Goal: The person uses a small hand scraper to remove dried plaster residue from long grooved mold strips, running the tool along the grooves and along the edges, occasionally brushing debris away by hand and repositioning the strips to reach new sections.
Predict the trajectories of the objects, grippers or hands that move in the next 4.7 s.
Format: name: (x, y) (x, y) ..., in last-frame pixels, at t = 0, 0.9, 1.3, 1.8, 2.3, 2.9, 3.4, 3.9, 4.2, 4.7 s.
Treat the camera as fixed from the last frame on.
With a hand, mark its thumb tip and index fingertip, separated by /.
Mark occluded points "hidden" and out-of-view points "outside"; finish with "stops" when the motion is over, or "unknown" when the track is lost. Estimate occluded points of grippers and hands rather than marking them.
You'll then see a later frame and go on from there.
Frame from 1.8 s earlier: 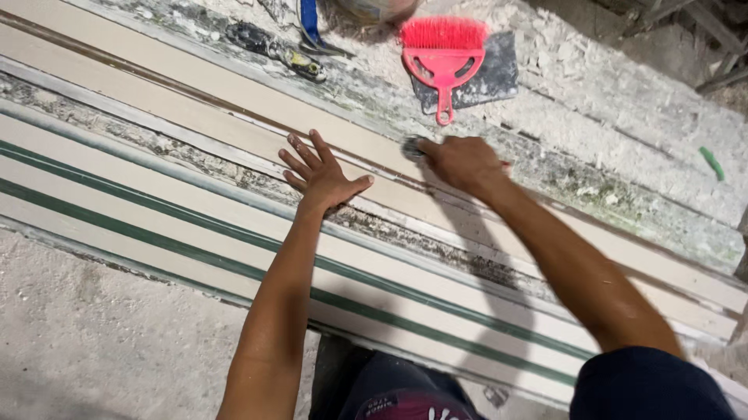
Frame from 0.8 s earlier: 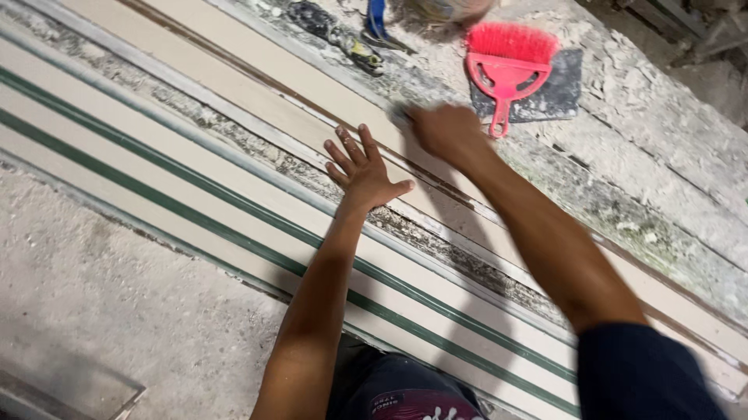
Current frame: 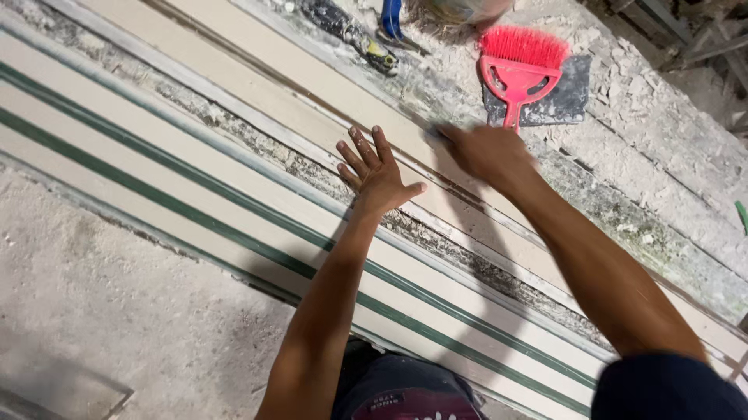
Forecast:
small red-handled scraper: (444, 135) (604, 242) (559, 274) (564, 296) (682, 346) (693, 347) (656, 322) (603, 285) (641, 302) (627, 295)
left hand: (425, 187)/(370, 128) (422, 187)/(368, 128) (412, 187)/(357, 124) (389, 171)/(345, 123) (540, 268)/(504, 219) (545, 274)/(499, 219) (547, 277)/(504, 220) (553, 278)/(514, 221) (554, 281)/(520, 223) (490, 230)/(450, 187)
right hand: (450, 147)/(445, 133) (596, 241)/(594, 229) (563, 293)/(574, 272) (566, 315)/(577, 295) (677, 354)/(683, 334) (691, 356)/(681, 335) (666, 340)/(655, 323) (608, 304)/(605, 286) (633, 311)/(626, 292) (618, 299)/(612, 282)

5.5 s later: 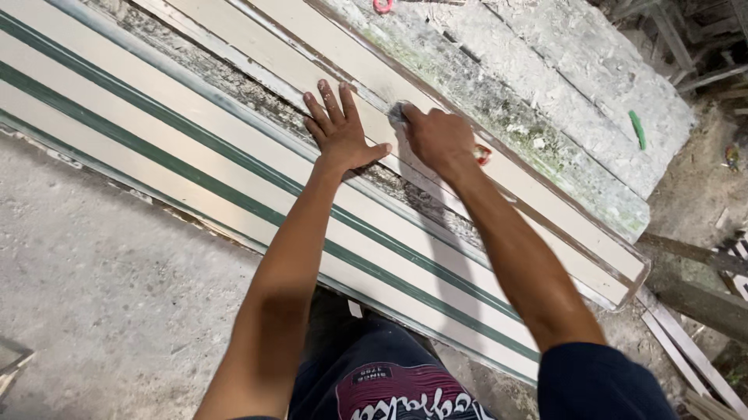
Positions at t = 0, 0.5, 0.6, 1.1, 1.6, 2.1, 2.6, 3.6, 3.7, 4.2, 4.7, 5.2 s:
small red-handled scraper: (407, 118) (362, 100) (362, 104) (409, 116) (398, 120) (406, 129) (472, 179) (603, 317) (585, 301) (577, 297) (560, 284) (556, 285)
left hand: (388, 149)/(340, 84) (355, 131)/(299, 55) (354, 134)/(299, 57) (358, 134)/(301, 57) (358, 135)/(302, 57) (351, 138)/(298, 61) (331, 131)/(277, 64) (468, 208)/(428, 140) (467, 208)/(427, 138) (461, 212)/(429, 135) (462, 213)/(432, 136) (463, 212)/(436, 136)
right hand: (415, 133)/(415, 123) (372, 112)/(372, 103) (374, 117)/(373, 106) (400, 127)/(401, 111) (395, 124)/(395, 118) (414, 145)/(410, 131) (476, 199)/(479, 186) (597, 320)/(595, 301) (578, 306)/(572, 290) (582, 312)/(576, 295) (567, 299)/(561, 282) (560, 299)/(554, 283)

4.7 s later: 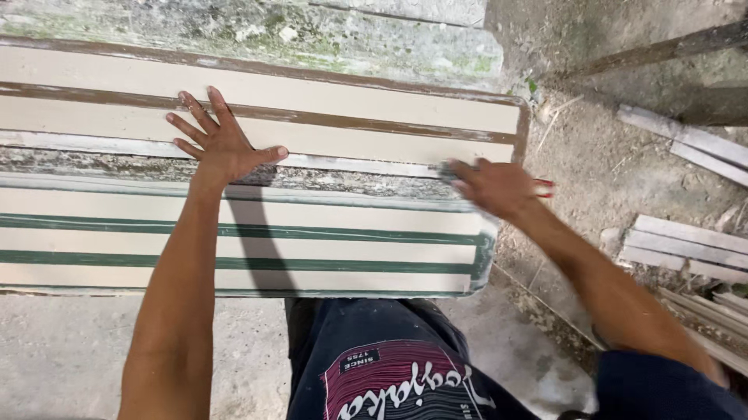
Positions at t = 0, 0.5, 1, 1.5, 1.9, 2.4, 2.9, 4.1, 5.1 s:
small red-handled scraper: (459, 174) (451, 177) (429, 172) (441, 175) (370, 165) (366, 160) (321, 159) (331, 168) (242, 155)
left hand: (289, 154)/(208, 90) (290, 153)/(209, 88) (294, 153)/(214, 87) (299, 151)/(223, 87) (298, 150)/(228, 86) (297, 151)/(233, 86) (281, 139)/(225, 83) (227, 120)/(178, 87) (116, 100)/(63, 77)
right hand: (467, 188)/(464, 171) (456, 191)/(452, 175) (431, 185)/(426, 165) (432, 189)/(430, 166) (378, 185)/(383, 169) (376, 176)/(373, 156) (334, 177)/(328, 153) (319, 178)/(319, 154) (242, 173)/(247, 152)

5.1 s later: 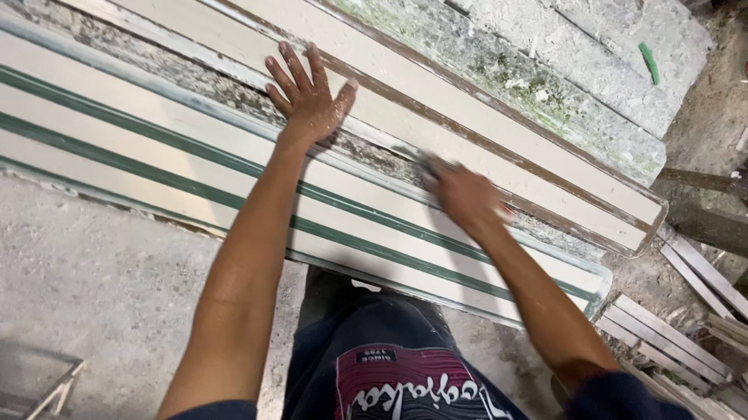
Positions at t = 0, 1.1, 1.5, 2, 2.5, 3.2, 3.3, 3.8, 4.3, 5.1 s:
small red-handled scraper: (435, 168) (413, 159) (360, 124) (355, 126) (427, 173) (444, 177) (403, 161) (408, 163) (381, 148) (268, 81)
left hand: (357, 86)/(310, 44) (345, 75)/(306, 40) (358, 92)/(325, 54) (263, 46)/(218, 1) (258, 44)/outside (244, 42)/outside (243, 39)/outside (245, 38)/outside (254, 42)/outside outside
right hand: (434, 184)/(435, 165) (409, 173)/(408, 147) (367, 144)/(371, 131) (352, 143)/(357, 129) (419, 184)/(419, 153) (435, 184)/(442, 186) (398, 168)/(404, 167) (398, 172)/(401, 153) (365, 155)/(371, 129) (267, 99)/(276, 88)

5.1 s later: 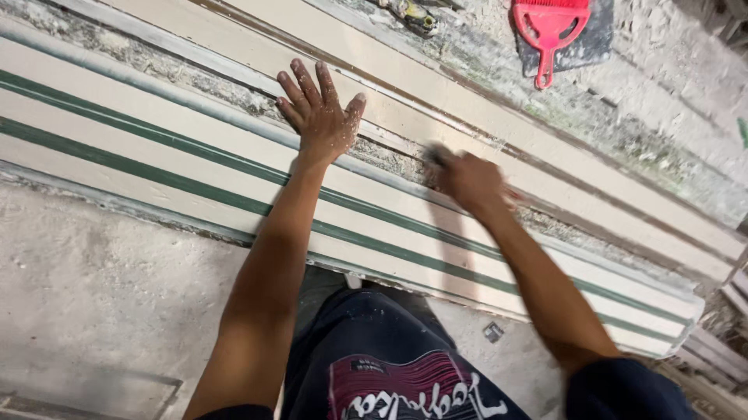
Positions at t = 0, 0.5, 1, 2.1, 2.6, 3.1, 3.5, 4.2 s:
small red-handled scraper: (441, 159) (423, 159) (435, 159) (420, 159) (418, 155) (369, 130) (288, 100) (309, 109)
left hand: (361, 98)/(316, 62) (362, 99)/(319, 65) (327, 79)/(280, 47) (258, 55)/(211, 19) (254, 52)/(203, 15) (247, 46)/(205, 16) (240, 41)/(199, 12) (145, 3)/outside
right hand: (442, 174)/(444, 162) (420, 170)/(423, 160) (427, 168)/(427, 149) (404, 166)/(410, 144) (395, 162)/(403, 146) (352, 134)/(356, 119) (287, 115)/(291, 102) (292, 116)/(301, 95)

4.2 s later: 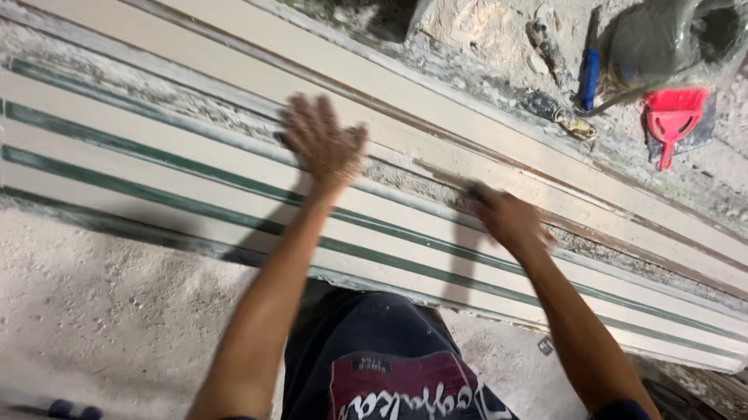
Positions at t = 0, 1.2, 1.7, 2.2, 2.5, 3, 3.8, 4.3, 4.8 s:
small red-handled scraper: (482, 195) (450, 181) (451, 185) (445, 179) (357, 136) (326, 127) (382, 155) (358, 149) (320, 138)
left hand: (367, 122)/(320, 89) (343, 108)/(301, 79) (339, 106)/(300, 77) (340, 112)/(303, 81) (348, 110)/(315, 84) (246, 64)/(193, 34) (246, 65)/(201, 35) (233, 61)/(186, 30) (225, 68)/(184, 35)
right hand: (470, 201)/(470, 181) (436, 187)/(435, 172) (437, 191)/(442, 185) (427, 185)/(427, 170) (356, 152)/(358, 139) (327, 146)/(332, 132) (367, 165)/(367, 144) (336, 154)/(339, 138) (313, 146)/(312, 126)

